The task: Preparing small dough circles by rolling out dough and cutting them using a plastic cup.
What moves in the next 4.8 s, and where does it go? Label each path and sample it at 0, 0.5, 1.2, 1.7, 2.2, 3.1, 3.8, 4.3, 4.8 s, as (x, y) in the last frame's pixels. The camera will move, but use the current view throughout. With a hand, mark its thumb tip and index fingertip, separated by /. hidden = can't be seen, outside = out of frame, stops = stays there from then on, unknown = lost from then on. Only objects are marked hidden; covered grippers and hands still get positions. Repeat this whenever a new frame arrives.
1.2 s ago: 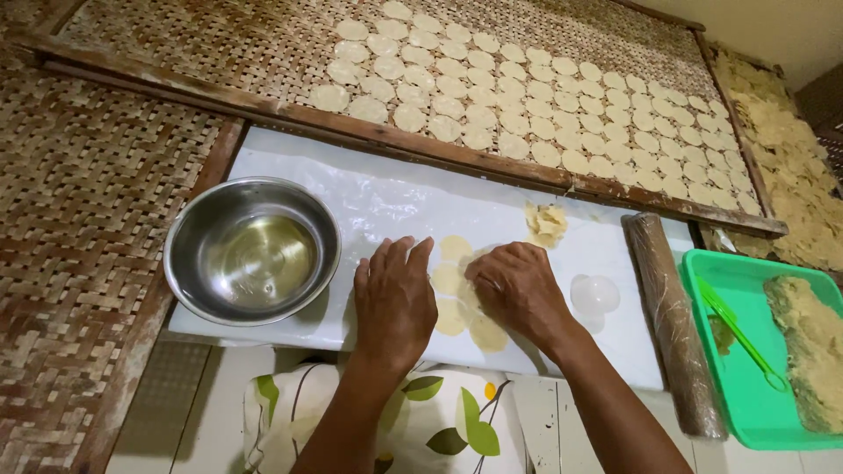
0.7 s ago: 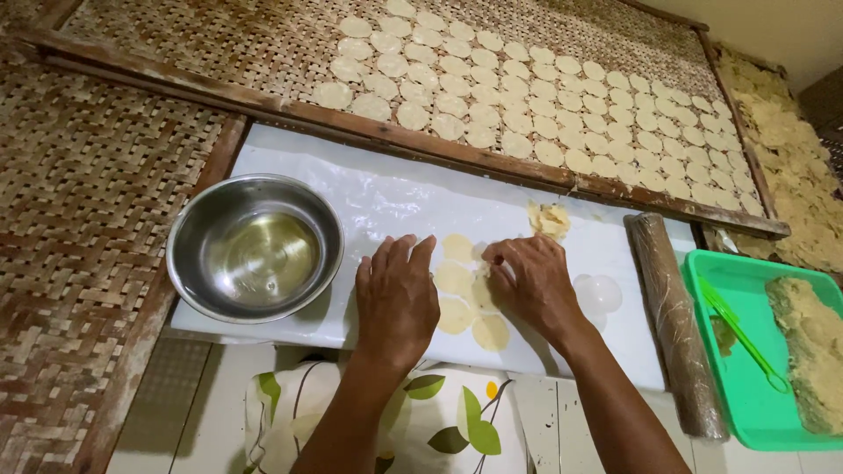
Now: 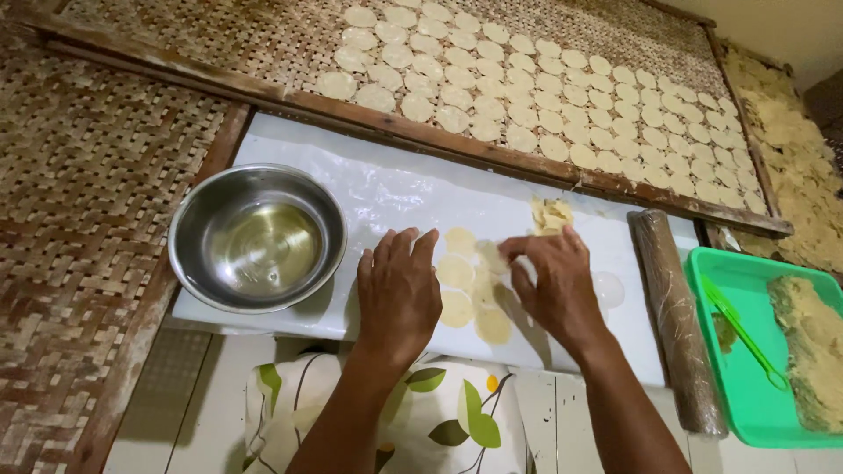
small dough scrap: hidden (469, 263) (566, 211) (554, 216) hidden hidden hidden hidden hidden
right hand: (514, 265)/(506, 250) (479, 277)/(474, 257) (575, 214)/(578, 205) (560, 218)/(561, 213) (576, 265)/(536, 251) (493, 311)/(481, 302) (491, 312)/(476, 299) (485, 305)/(471, 290) (489, 311)/(467, 290)

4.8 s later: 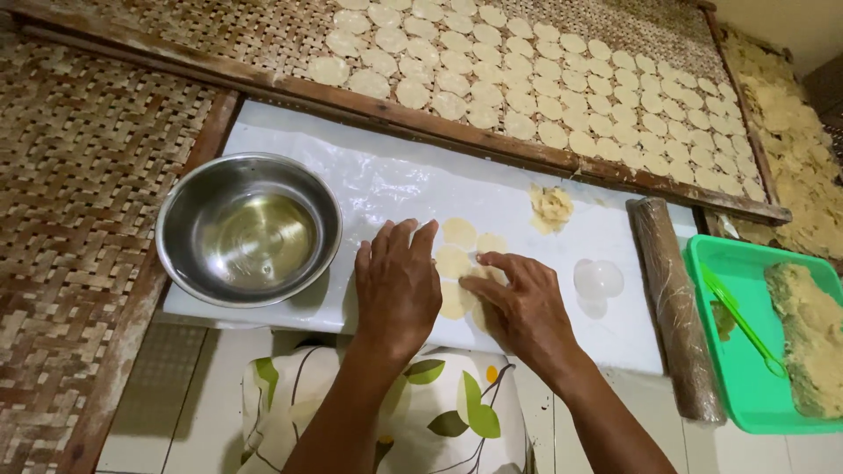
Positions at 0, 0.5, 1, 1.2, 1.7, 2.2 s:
small dough scrap: hidden hidden hidden hidden (475, 316) (557, 207)
right hand: (488, 303)/(465, 282) (488, 304)/(481, 295) (493, 313)/(476, 291) (494, 309)/(483, 297) (495, 315)/(480, 317) (567, 215)/(566, 206)

